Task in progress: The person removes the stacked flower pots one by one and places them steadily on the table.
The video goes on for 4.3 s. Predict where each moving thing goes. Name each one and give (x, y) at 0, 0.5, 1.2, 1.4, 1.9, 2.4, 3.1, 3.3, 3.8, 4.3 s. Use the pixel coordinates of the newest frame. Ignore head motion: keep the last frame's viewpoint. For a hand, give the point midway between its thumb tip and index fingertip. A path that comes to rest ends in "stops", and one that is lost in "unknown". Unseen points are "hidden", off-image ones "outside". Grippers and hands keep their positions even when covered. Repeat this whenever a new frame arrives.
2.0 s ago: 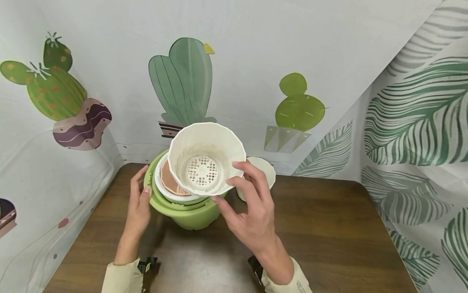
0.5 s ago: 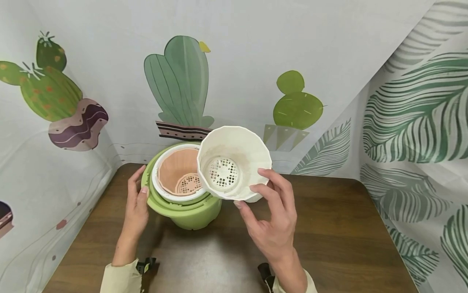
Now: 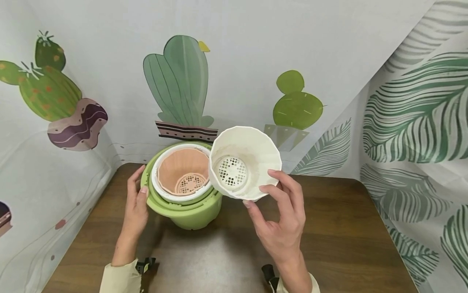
cream white plastic flower pot: (244, 164) (255, 163) (276, 161) (282, 161) (289, 161) (295, 162) (302, 165) (305, 166) (307, 165) (306, 169)
right hand: (257, 194) (267, 193) (286, 189) (290, 188) (297, 188) (302, 188) (309, 189) stops

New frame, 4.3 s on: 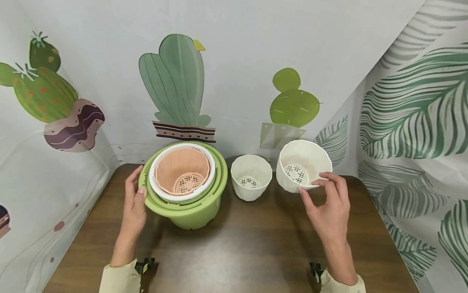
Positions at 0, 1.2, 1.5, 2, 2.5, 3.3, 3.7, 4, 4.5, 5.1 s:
cream white plastic flower pot: (303, 167) (298, 173) (297, 176) (296, 177) stops
right hand: (309, 188) (303, 193) (302, 193) (301, 194) (300, 195) (299, 194) (299, 192) (300, 190) (302, 188) (295, 188)

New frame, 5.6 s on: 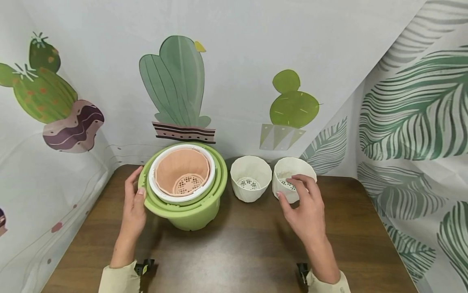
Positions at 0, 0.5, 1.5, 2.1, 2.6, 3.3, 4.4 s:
right hand: (285, 188) (271, 188) (247, 190) (234, 191) (219, 193) (206, 193) (190, 196)

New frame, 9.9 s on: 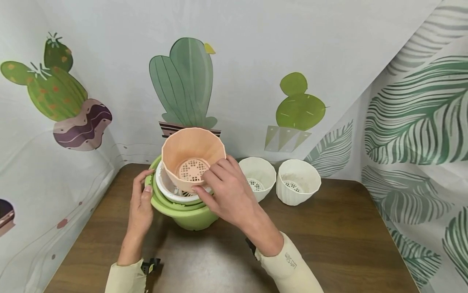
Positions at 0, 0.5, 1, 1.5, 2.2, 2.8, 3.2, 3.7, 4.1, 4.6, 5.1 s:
peach plastic flower pot: (193, 160) (196, 157) (203, 155) (212, 157) (228, 166) (245, 176) (256, 178) (268, 178) (282, 175) (294, 174) (307, 175)
right hand: (198, 184) (200, 183) (205, 183) (217, 191) (233, 202) (249, 211) (260, 214) (271, 213) (282, 210) (295, 208) (306, 208)

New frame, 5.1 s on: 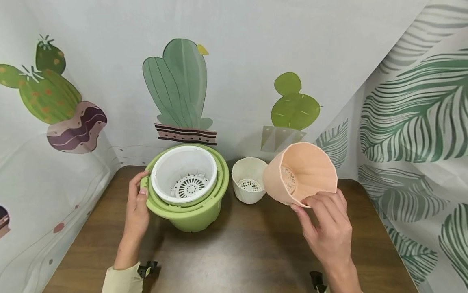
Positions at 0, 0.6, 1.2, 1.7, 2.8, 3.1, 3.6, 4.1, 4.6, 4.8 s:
peach plastic flower pot: (301, 174) (319, 172) (334, 171) (344, 170) (356, 173) (355, 175) (350, 177) (345, 181) (342, 184) (342, 184)
right hand: (301, 207) (316, 204) (329, 200) (339, 196) (350, 192) (348, 192) (345, 194) (341, 196) (339, 198) (338, 198)

